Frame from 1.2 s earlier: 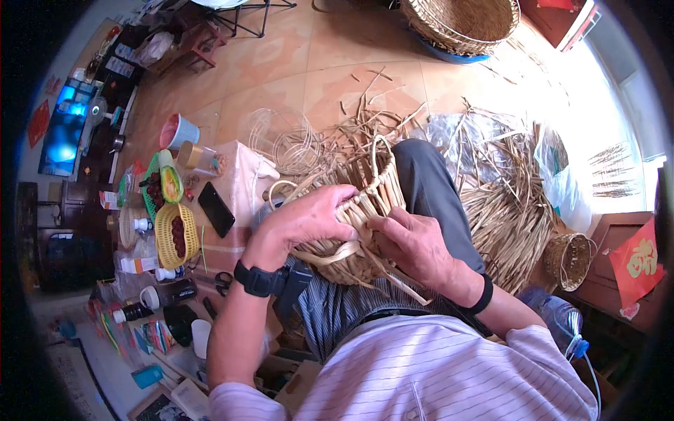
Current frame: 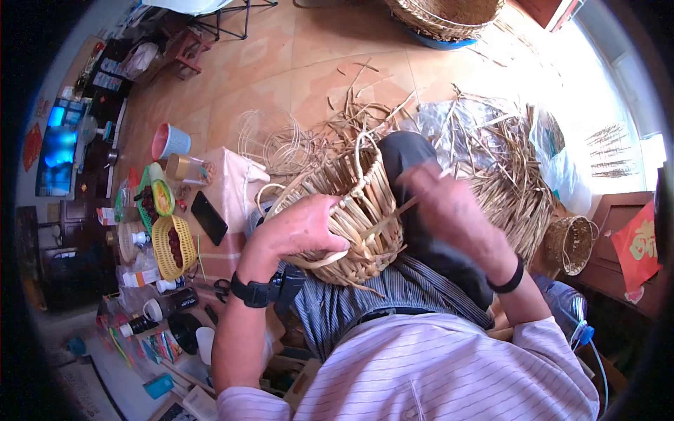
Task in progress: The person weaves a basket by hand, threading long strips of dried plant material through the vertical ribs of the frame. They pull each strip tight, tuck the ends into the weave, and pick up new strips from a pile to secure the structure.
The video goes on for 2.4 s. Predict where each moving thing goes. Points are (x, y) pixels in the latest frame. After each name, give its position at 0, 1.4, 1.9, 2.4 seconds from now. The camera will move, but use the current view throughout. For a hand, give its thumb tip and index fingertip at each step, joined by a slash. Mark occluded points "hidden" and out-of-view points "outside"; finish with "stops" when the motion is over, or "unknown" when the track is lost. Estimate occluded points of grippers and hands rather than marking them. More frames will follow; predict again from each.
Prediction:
long dried weaving strip: (388, 220) (395, 214) (386, 205) (410, 208)
left hand: (346, 246)/(348, 217) (346, 243)/(329, 214) (347, 241)/(326, 230) (343, 243)/(339, 232)
right hand: (427, 198)/(409, 180) (436, 205)/(439, 198) (421, 174)/(426, 168) (457, 183)/(463, 172)

